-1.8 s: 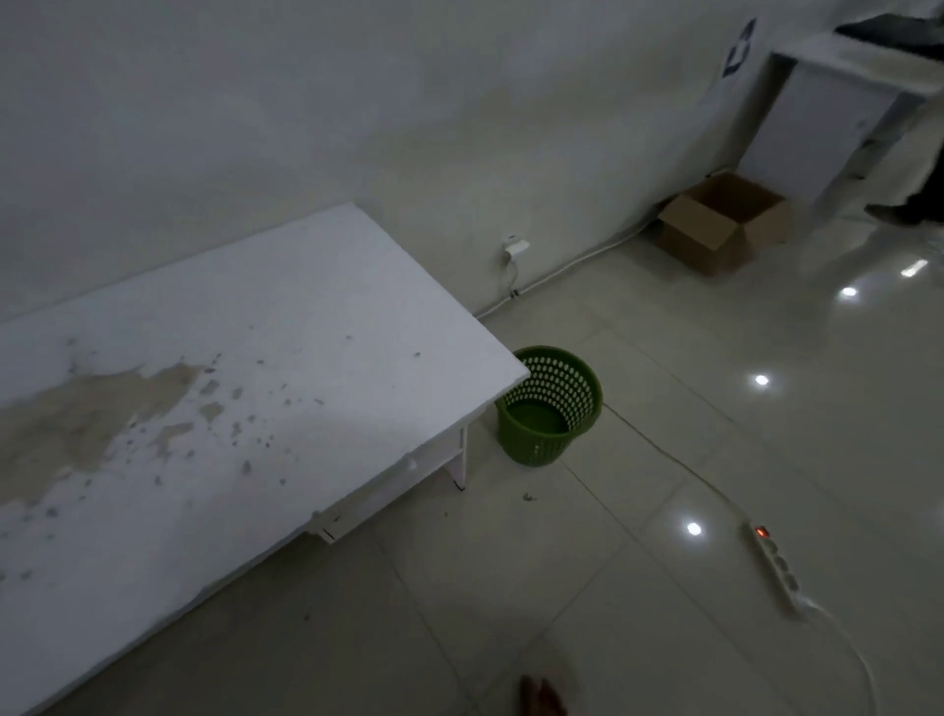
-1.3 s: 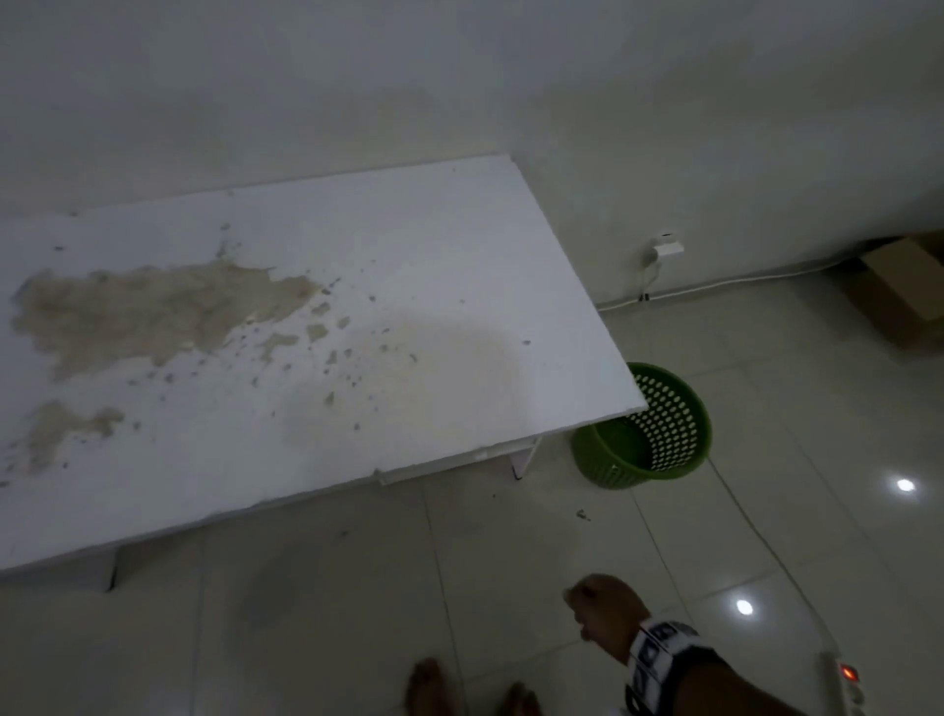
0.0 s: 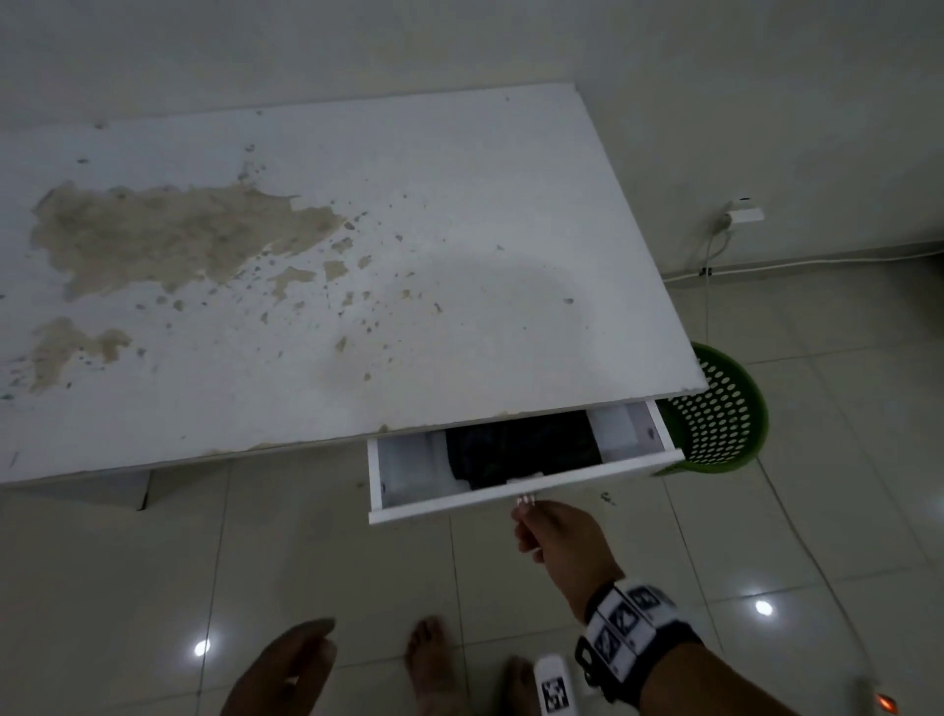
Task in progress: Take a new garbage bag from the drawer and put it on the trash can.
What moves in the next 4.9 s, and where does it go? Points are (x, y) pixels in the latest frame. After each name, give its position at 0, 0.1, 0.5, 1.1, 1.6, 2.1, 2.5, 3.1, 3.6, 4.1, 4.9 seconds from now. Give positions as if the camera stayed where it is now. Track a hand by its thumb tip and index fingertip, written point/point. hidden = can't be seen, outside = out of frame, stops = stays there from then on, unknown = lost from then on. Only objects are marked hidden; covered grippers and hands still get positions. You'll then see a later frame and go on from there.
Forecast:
new black garbage bag: (522, 447) (522, 447) (522, 447) (534, 490) (384, 558) (391, 571) (380, 591) (342, 548) (325, 488) (509, 474) outside
white desk drawer: hidden hidden (513, 498) (517, 500) (551, 474) (554, 473) (551, 474) (542, 442) (511, 424) (496, 424) (474, 425)

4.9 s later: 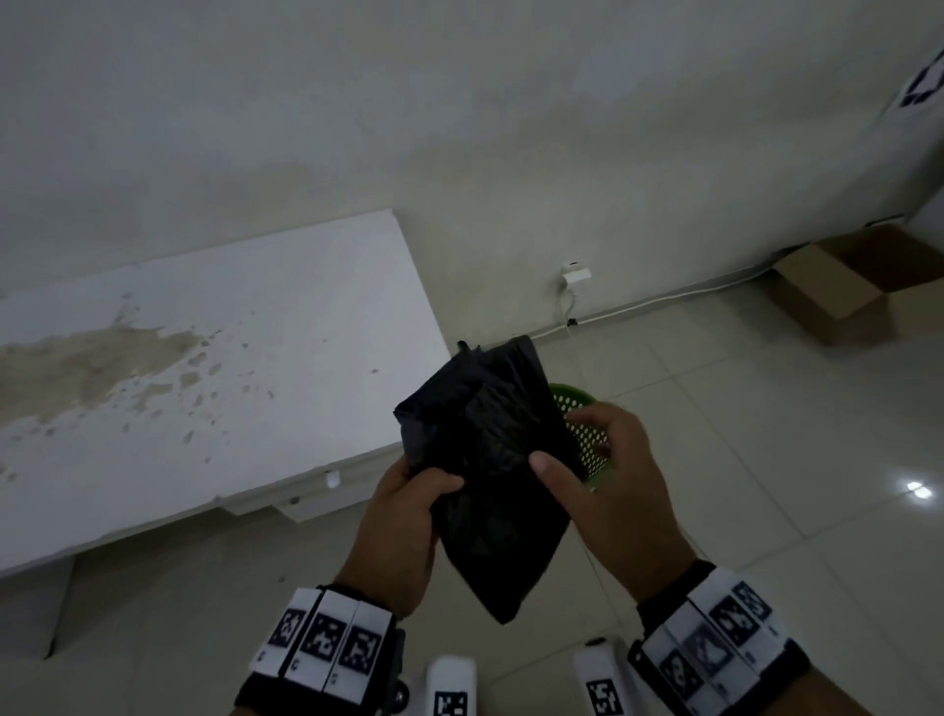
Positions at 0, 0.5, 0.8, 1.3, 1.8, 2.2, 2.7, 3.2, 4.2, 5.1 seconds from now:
new black garbage bag: (490, 465) (550, 341) (526, 344) (648, 300) (675, 273) (655, 264) (687, 281) (663, 339) (577, 426) (552, 434)
left hand: (458, 476)/(474, 448) (472, 364)/(483, 381) (509, 350)/(533, 337) (600, 274)/(577, 252) (621, 243)/(638, 248) (612, 210)/(617, 212) (579, 256)/(575, 272) (572, 303)/(555, 312) (521, 424)/(522, 416) (500, 427)/(503, 430)
right hand: (536, 455)/(569, 415) (548, 376)/(561, 354) (536, 376)/(542, 361) (677, 272)/(675, 282) (691, 245)/(681, 232) (678, 209)/(673, 222) (727, 171)/(713, 182) (706, 278)/(691, 295) (621, 386)/(611, 392) (587, 393)/(579, 400)

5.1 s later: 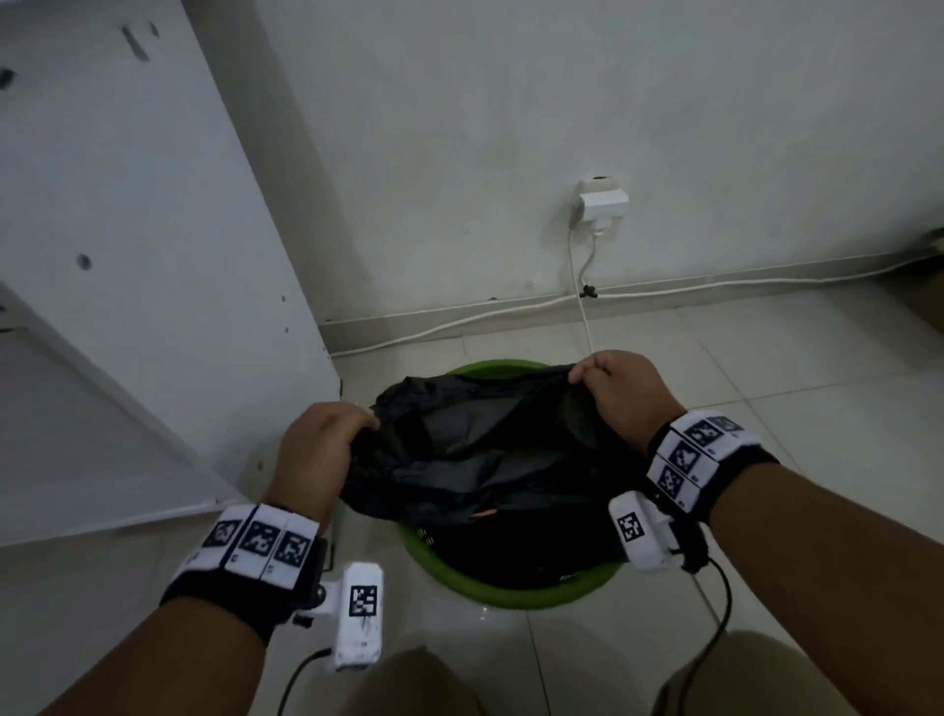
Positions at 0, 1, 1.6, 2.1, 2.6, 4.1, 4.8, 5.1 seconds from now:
new black garbage bag: (494, 455) (519, 459) (515, 458) (506, 438) (500, 468) (489, 477) (484, 472) (484, 457)
left hand: (368, 417)/(376, 426) (423, 458)/(404, 488) (400, 494)/(390, 521) (413, 494)/(416, 492) (359, 517)/(378, 520) (405, 528)/(424, 523) (432, 534)/(416, 565) (445, 526)/(448, 540)
right hand: (591, 377)/(570, 389) (582, 424)/(602, 426) (624, 458)/(636, 478) (616, 487)/(600, 479) (634, 489)/(614, 487) (593, 490)/(574, 486) (546, 515)/(545, 522) (541, 527)/(544, 557)

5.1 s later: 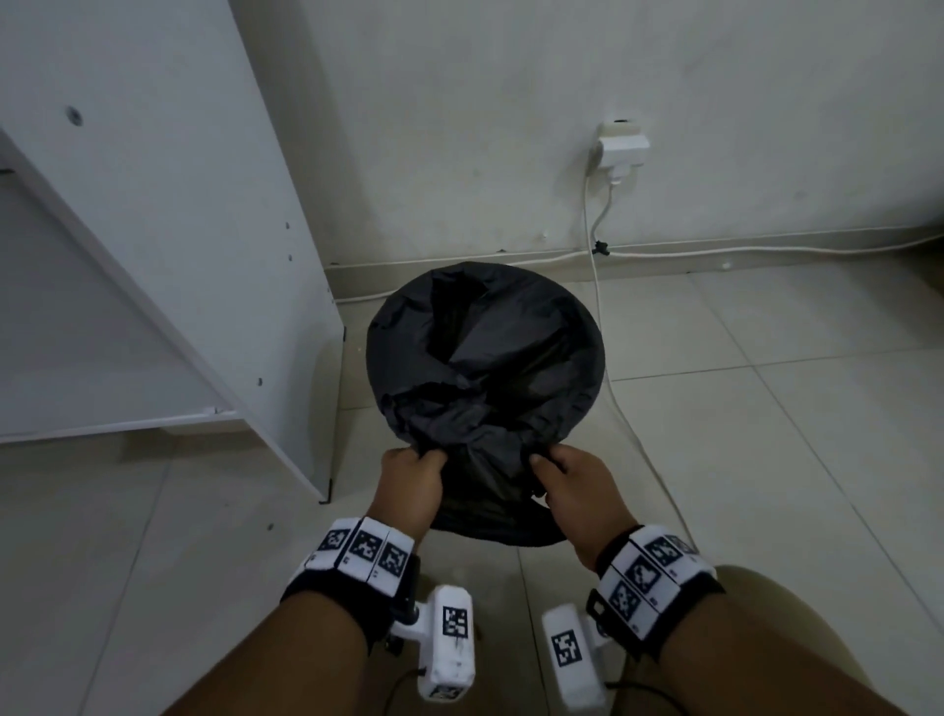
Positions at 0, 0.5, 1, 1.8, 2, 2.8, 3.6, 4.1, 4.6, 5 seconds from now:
new black garbage bag: (485, 387) (486, 373) (486, 372) (488, 364) (487, 363) (482, 367) (478, 362) (471, 364) (460, 357) (460, 352)
left hand: (443, 454)/(445, 467) (434, 414)/(402, 425) (446, 453)/(446, 459) (474, 482)/(499, 459) (458, 469)/(475, 462) (468, 474)/(463, 486) (437, 452)/(441, 474) (427, 455)/(440, 460) (447, 468)/(461, 469) (455, 467)/(467, 461)
right hand: (538, 457)/(540, 483) (546, 447)/(550, 433) (517, 468)/(517, 465) (486, 454)/(480, 473) (502, 456)/(487, 455) (521, 489)/(510, 486) (494, 455)/(491, 456) (498, 461)/(507, 459) (472, 448)/(460, 470) (462, 458)/(455, 469)

